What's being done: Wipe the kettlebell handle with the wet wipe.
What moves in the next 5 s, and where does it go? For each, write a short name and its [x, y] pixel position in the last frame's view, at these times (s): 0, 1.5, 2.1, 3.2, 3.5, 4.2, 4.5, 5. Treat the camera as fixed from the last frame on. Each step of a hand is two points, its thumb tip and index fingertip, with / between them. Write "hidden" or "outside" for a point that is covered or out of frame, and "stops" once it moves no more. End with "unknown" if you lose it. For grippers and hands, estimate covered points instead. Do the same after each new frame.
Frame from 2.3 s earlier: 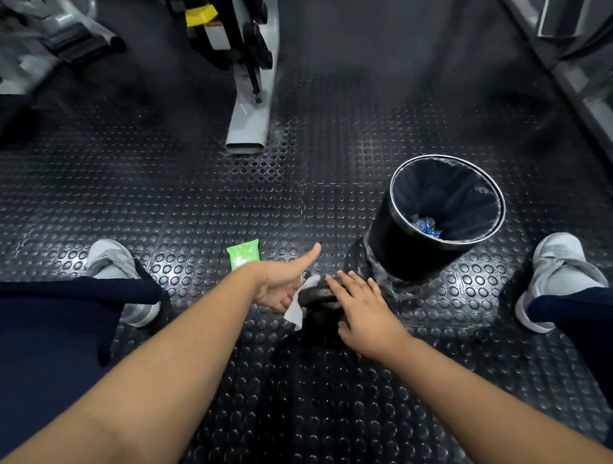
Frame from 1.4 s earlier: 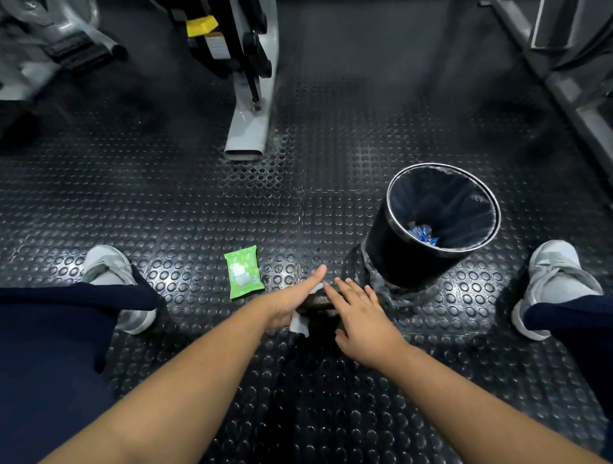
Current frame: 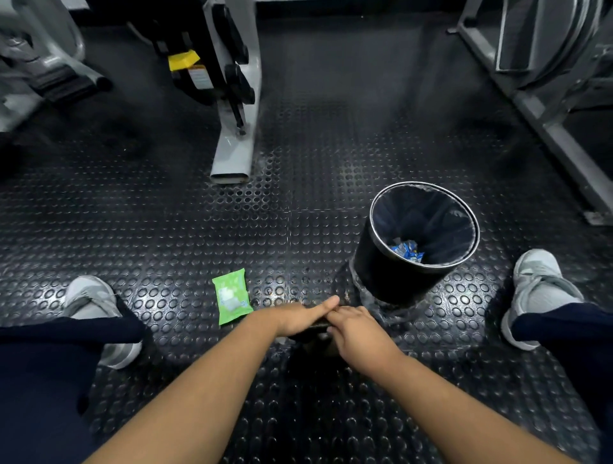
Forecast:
white wet wipe: hidden hidden [286, 319] [318, 313] [295, 318] [289, 315] [297, 305] [309, 288]
left hand: [342, 295]/[312, 317] [337, 295]/[308, 316] [337, 283]/[309, 295] [331, 295]/[311, 321] [345, 282]/[321, 317] [316, 277]/[310, 300] [331, 294]/[318, 333] [316, 300]/[299, 296]
right hand: [332, 327]/[323, 318] [332, 327]/[319, 311] [331, 327]/[318, 307] [331, 324]/[320, 302] [330, 324]/[319, 303] [331, 323]/[321, 299] [330, 323]/[319, 300] [322, 309]/[322, 296]

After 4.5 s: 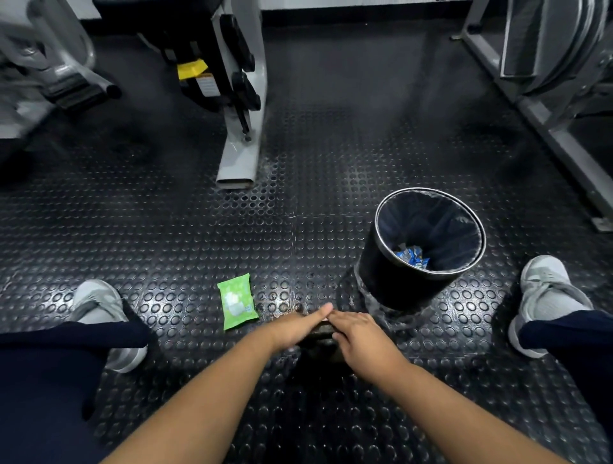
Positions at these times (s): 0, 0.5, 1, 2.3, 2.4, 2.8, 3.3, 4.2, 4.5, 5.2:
white wet wipe: [302, 310] [315, 294] [334, 293] [279, 349] [280, 344] [278, 349] [282, 347] [290, 357] [281, 347] [284, 349]
left hand: [336, 300]/[323, 339] [321, 306]/[305, 302] [350, 292]/[331, 262] [304, 330]/[308, 323] [302, 328]/[309, 318] [302, 328]/[308, 319] [297, 320]/[310, 319] [305, 335]/[307, 321] [299, 330]/[307, 321] [283, 327]/[292, 333]
right hand: [336, 329]/[324, 305] [327, 315]/[328, 302] [333, 301]/[314, 299] [288, 349]/[291, 333] [288, 350]/[291, 328] [296, 351]/[290, 330] [291, 341]/[289, 331] [296, 349]/[295, 342] [290, 352]/[284, 337] [293, 343]/[299, 333]

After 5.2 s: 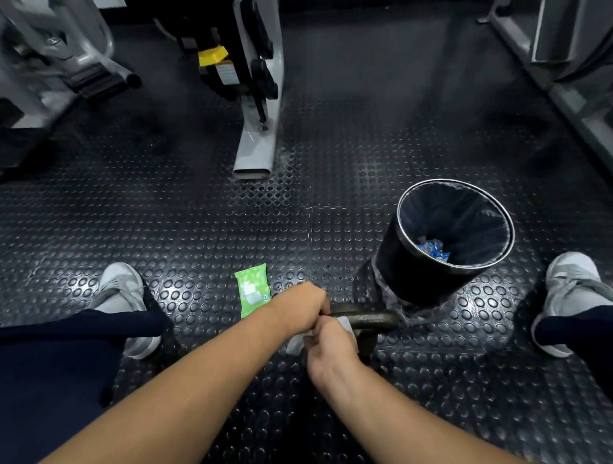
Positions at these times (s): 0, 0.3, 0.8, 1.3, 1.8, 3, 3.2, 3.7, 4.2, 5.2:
white wet wipe: [305, 339] [304, 344] [340, 326] [340, 329] [317, 342] [307, 334] [340, 331] [313, 341] [332, 338] [327, 341]
left hand: [303, 317]/[312, 323] [319, 321]/[322, 316] [306, 312]/[318, 315] [315, 317]/[320, 315] [323, 324]/[323, 316] [310, 314]/[315, 315] [312, 313]/[325, 311] [323, 327]/[325, 313] [326, 326]/[322, 316] [324, 327]/[318, 322]
right hand: [313, 333]/[320, 323] [314, 336]/[314, 328] [309, 325]/[310, 317] [315, 336]/[318, 325] [328, 341]/[330, 320] [307, 331]/[311, 315] [306, 330]/[311, 314] [317, 349]/[308, 336] [322, 367]/[319, 352] [297, 355]/[310, 337]

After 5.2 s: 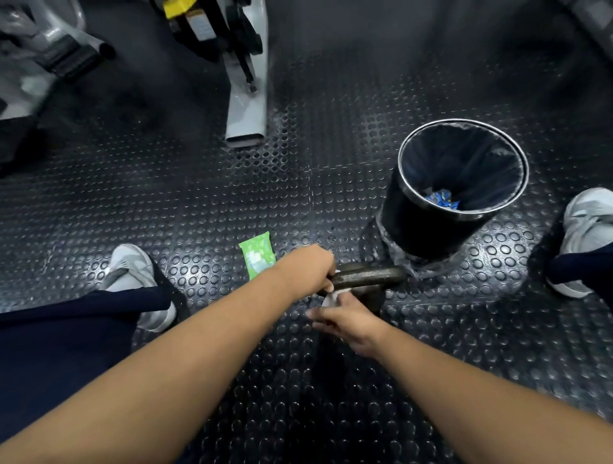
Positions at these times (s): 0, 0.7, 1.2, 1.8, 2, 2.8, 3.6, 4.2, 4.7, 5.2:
right hand: [304, 315]/[315, 298] [325, 323]/[330, 312] [337, 322]/[331, 313] [330, 331]/[327, 312] [329, 317]/[329, 304] [323, 324]/[326, 311] [320, 318]/[324, 308] [331, 327]/[332, 313] [324, 319]/[324, 308] [329, 316]/[332, 309]

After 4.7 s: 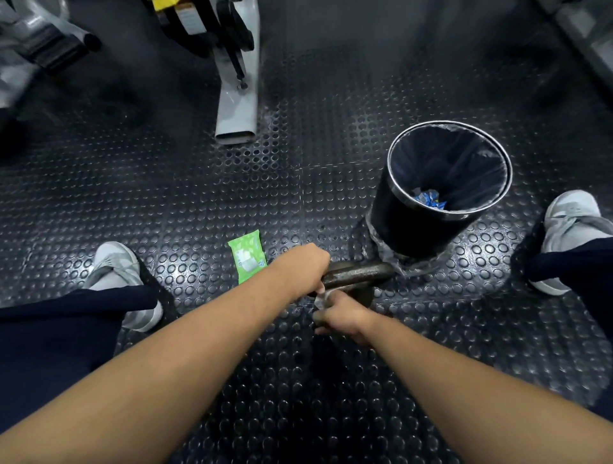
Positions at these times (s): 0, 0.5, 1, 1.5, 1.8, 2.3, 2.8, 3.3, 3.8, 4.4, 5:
right hand: [313, 318]/[314, 307] [318, 314]/[322, 308] [323, 328]/[323, 310] [317, 306]/[312, 301] [325, 325]/[327, 307] [317, 323]/[320, 308] [324, 304]/[313, 293] [312, 324]/[313, 314] [320, 319]/[320, 312] [312, 314]/[314, 307] [319, 305]/[318, 301]

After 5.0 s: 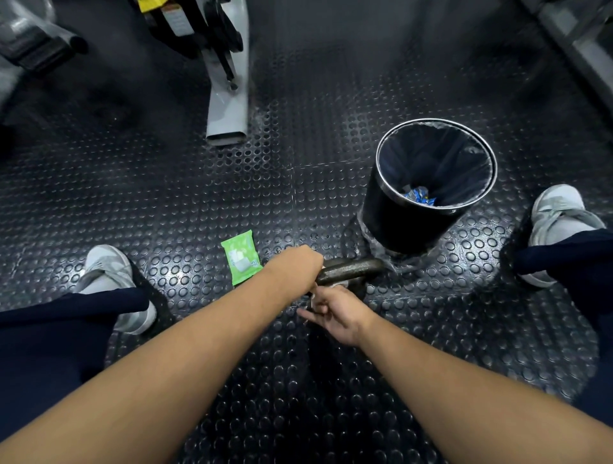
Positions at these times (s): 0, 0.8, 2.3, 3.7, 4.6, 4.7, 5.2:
right hand: [311, 303]/[309, 298] [308, 310]/[307, 302] [316, 325]/[315, 310] [311, 316]/[313, 311] stops

